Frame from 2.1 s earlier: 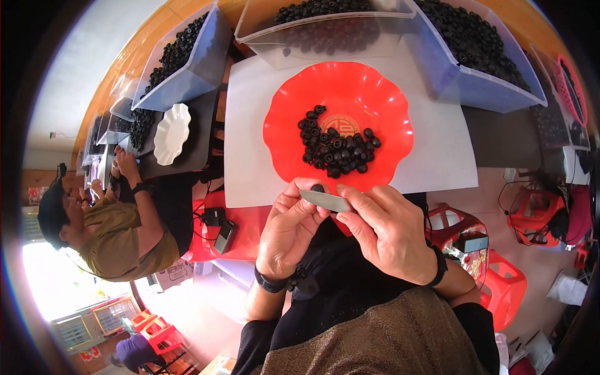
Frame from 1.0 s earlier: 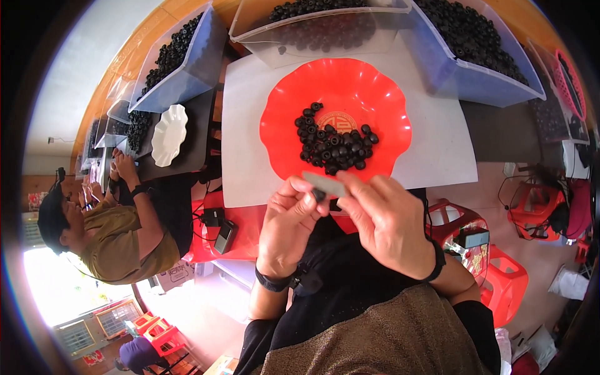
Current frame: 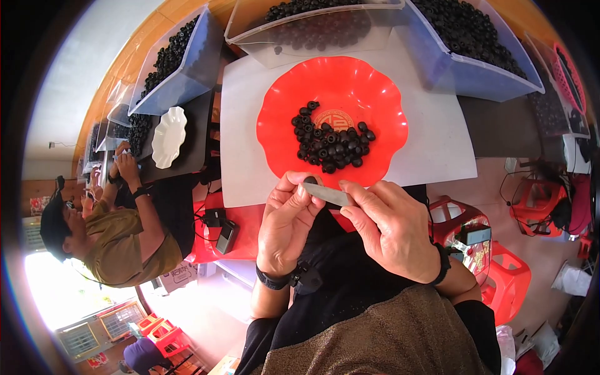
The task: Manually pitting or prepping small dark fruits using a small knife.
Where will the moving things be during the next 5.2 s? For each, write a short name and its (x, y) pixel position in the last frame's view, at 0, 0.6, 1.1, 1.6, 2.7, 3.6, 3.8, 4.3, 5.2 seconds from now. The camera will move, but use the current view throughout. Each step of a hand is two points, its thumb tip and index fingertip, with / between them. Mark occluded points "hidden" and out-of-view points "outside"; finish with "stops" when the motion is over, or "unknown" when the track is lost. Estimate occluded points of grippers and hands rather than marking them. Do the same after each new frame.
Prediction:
small knife with pale handle: (338, 198) (343, 167) (364, 164) (423, 163) (361, 191) (358, 172) (348, 189) (342, 200) (343, 187)
small black olive: (310, 183) (313, 188) (347, 196) hidden hidden hidden hidden hidden hidden
small black olive: hidden hidden hidden hidden (341, 188) (328, 185) (322, 184) (319, 183) (322, 194)
left hand: (302, 186)/(304, 176) (302, 189)/(305, 182) (334, 192)/(338, 183) (353, 88)/(356, 80) (343, 196)/(344, 183) (328, 189)/(333, 161) (318, 188)/(318, 171) (313, 184)/(316, 168) (319, 196)/(317, 188)
right hand: (346, 212)/(351, 185) (346, 184)/(353, 164) (362, 179)/(340, 179) (413, 181)/(397, 173) (363, 192)/(351, 168) (361, 193)/(359, 172) (352, 203)/(355, 174) (347, 214)/(349, 186) (348, 206)/(351, 181)

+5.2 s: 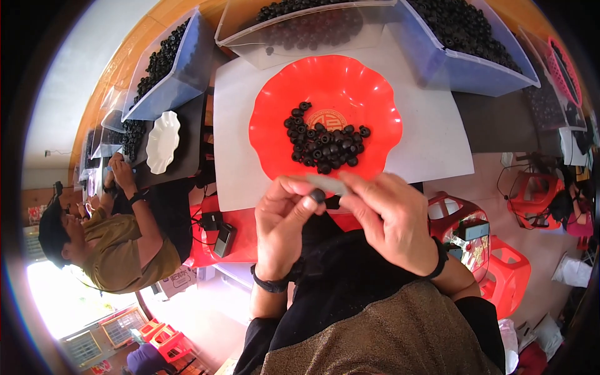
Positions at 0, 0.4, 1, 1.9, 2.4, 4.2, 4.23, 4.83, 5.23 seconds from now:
small knife with pale handle: (338, 188) (341, 202) (335, 200) (345, 173) (381, 169) (332, 202) (332, 202) (333, 201) (327, 194)
small black olive: (317, 196) (313, 189) (312, 189) (330, 198) (273, 44) hidden hidden hidden hidden
left hand: (315, 198)/(312, 190) (308, 193)/(307, 183) (311, 194)/(306, 187) (326, 200)/(323, 193) (235, 47)/(253, 43) (294, 187)/(305, 172) (296, 188)/(306, 172) (303, 191)/(301, 182) (306, 191)/(302, 183)
right hand: (344, 208)/(346, 182) (346, 214)/(350, 187) (340, 213)/(344, 188) (330, 197)/(321, 186) (361, 203)/(358, 169) (336, 214)/(341, 186) (336, 214)/(341, 186) (337, 213)/(343, 187) (334, 203)/(339, 177)

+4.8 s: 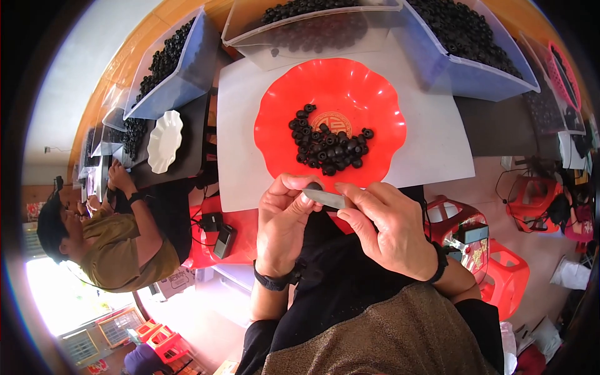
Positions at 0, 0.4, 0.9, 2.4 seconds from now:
small knife with pale handle: (337, 202) (332, 195) (355, 175) (433, 180)
left hand: (309, 192)/(307, 183) (311, 192)/(307, 184) (314, 191)/(316, 182) (264, 164)/(271, 159)
right hand: (342, 213)/(348, 188) (338, 204)/(344, 178) (348, 192)/(351, 171) (423, 182)/(410, 182)

